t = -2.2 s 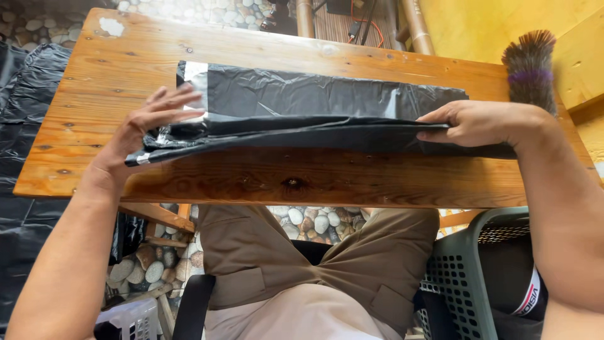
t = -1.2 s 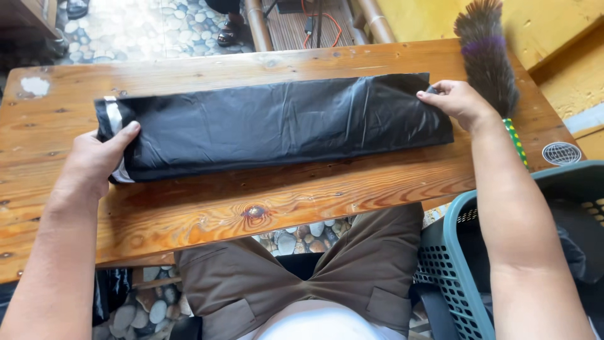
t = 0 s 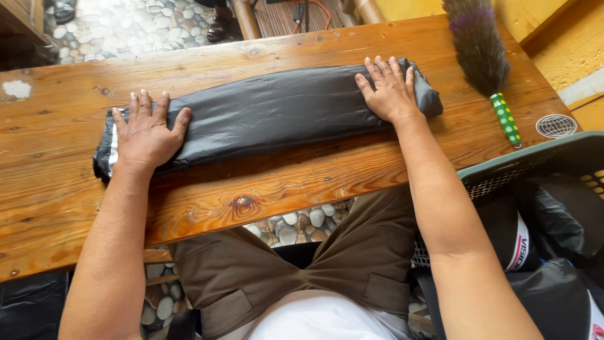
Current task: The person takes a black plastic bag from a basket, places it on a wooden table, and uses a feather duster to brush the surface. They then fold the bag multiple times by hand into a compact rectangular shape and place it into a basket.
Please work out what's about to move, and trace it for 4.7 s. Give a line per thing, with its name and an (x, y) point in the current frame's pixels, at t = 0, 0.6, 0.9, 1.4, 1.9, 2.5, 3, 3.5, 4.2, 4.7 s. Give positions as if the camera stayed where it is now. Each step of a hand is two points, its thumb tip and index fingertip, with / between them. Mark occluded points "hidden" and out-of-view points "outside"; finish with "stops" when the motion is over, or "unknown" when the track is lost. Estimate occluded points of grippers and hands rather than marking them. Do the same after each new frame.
black plastic bag: (274, 113) (276, 111) (281, 111) (274, 113) (268, 113) (275, 114) (281, 112) (280, 107) (272, 116) (292, 111)
feather duster with green handle: (485, 66) (485, 66) (485, 66) (464, 56) (147, 241) (386, 121) (398, 101) (475, 58) (481, 70) (481, 70)
left hand: (189, 111)/(166, 95) (171, 112)/(146, 98) (171, 115)/(146, 95) (136, 102)/(131, 94) (85, 92)/(111, 88) (162, 115)/(142, 103) (161, 118)/(144, 103) (160, 113)/(133, 93) (266, 113)/(250, 88) (188, 120)/(168, 96)
right hand: (357, 78)/(367, 60) (364, 74)/(366, 61) (425, 67)/(445, 46) (487, 70)/(485, 73) (226, 271)/(221, 222) (388, 143)/(384, 142) (400, 140)/(408, 113) (471, 93)/(483, 74) (344, 87)/(355, 64) (368, 79)/(377, 63)

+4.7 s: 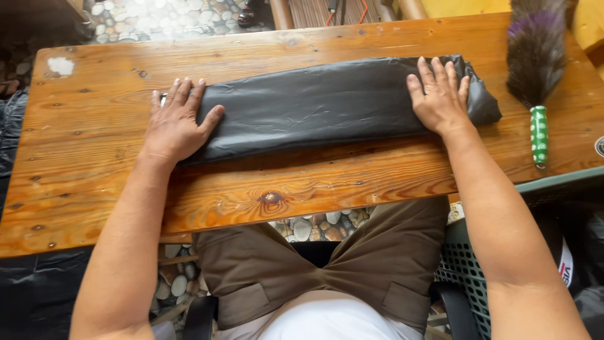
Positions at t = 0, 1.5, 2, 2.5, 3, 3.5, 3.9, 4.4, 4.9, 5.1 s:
left hand: (221, 109)/(203, 82) (224, 108)/(204, 84) (243, 82)/(225, 49) (297, 106)/(280, 76) (248, 112)/(222, 89) (249, 111)/(223, 88) (212, 109)/(190, 89) (196, 111)/(178, 92) (185, 108)/(172, 91) (156, 104)/(132, 91)
right hand: (410, 78)/(421, 60) (418, 74)/(436, 58) (358, 70)/(363, 38) (299, 98)/(311, 79) (298, 98)/(311, 80) (426, 76)/(447, 63) (425, 77)/(444, 65) (413, 76)/(429, 45) (201, 127)/(198, 99) (202, 126)/(199, 99)

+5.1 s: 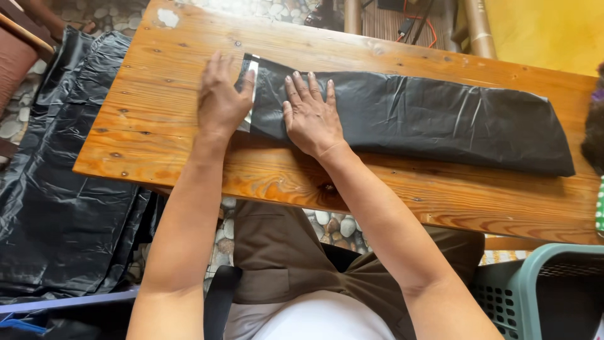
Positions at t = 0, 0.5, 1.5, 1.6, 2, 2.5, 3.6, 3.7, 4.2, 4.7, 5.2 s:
black plastic bag: (401, 118) (411, 116) (423, 117) (423, 117) (418, 116) (433, 120) (435, 116) (436, 115) (424, 119) (435, 127) (433, 128)
left hand: (254, 72)/(234, 54) (266, 108)/(232, 111) (297, 101)/(267, 76) (296, 105)/(262, 75) (297, 106)/(272, 80) (302, 106)/(291, 78) (336, 95)/(324, 70) (338, 97)/(326, 72) (339, 101)/(334, 78) (334, 103)/(332, 81) (333, 103)/(332, 80)
right hand: (285, 104)/(288, 78) (286, 100)/(290, 75) (293, 106)/(296, 80) (293, 106)/(296, 80) (291, 107)/(296, 80) (298, 101)/(291, 76) (329, 70)/(332, 61) (341, 63)/(342, 54) (402, 81)/(406, 66) (373, 103)/(381, 84) (344, 105)/(342, 80)

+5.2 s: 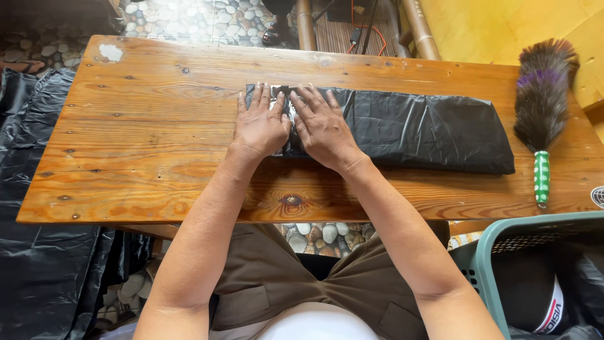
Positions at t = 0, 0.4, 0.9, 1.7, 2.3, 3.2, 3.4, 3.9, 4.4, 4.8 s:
black plastic bag: (379, 129) (380, 128) (383, 128) (392, 127) (393, 128) (395, 124) (398, 124) (394, 122) stops
left hand: (285, 117)/(282, 95) (285, 126)/(281, 94) (271, 95)/(254, 69) (290, 119)/(264, 102) (286, 128)/(266, 102) (290, 136)/(282, 93) (296, 136)/(296, 96) (308, 135)/(318, 103) (304, 148)/(296, 109) (298, 143)/(302, 112)
right hand: (293, 118)/(288, 95) (258, 88)/(267, 80) (263, 89)/(265, 81) (301, 74)/(273, 68) (305, 87)/(302, 67) (314, 121)/(313, 97) (312, 124)/(312, 106) (341, 94)/(326, 104) (336, 106)/(336, 115) (339, 114)/(343, 105)

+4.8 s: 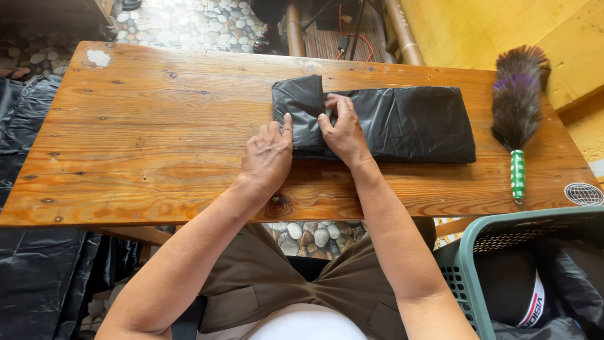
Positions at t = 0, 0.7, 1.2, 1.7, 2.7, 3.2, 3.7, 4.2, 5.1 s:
black plastic bag: (376, 123) (378, 123) (376, 123) (375, 125) (347, 126) (339, 128) (343, 126) (344, 125) (348, 116)
left hand: (283, 145)/(287, 115) (319, 104)/(316, 90) (318, 112)/(315, 93) (343, 112)/(330, 82) (334, 130)/(327, 103) (335, 130)/(320, 102) (331, 133)/(318, 102) (330, 130)/(317, 101) (330, 126)/(314, 97)
right hand: (322, 116)/(326, 107) (327, 123)/(323, 98) (325, 122)/(322, 101) (346, 110)/(355, 96) (410, 104)/(417, 96) (404, 106)/(410, 102) (477, 101)/(489, 106) (424, 152)/(417, 157) (368, 121)/(391, 127)

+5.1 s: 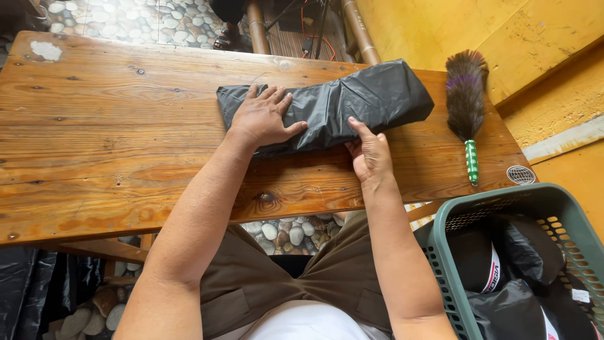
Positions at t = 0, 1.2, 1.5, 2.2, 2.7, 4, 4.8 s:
black plastic bag: (326, 113) (282, 105) (279, 101) (272, 100) (269, 103) (273, 110) (274, 107)
left hand: (309, 122)/(291, 95) (302, 132)/(285, 97) (290, 136)/(264, 83) (254, 132)/(240, 93) (232, 108)/(211, 77) (271, 125)/(258, 109) (284, 127)/(265, 84)
right hand: (346, 117)/(365, 123) (298, 146)/(290, 93) (297, 133)/(287, 83) (284, 96)/(277, 94) (248, 121)/(244, 95) (261, 95)/(263, 78) (281, 111)/(278, 75)

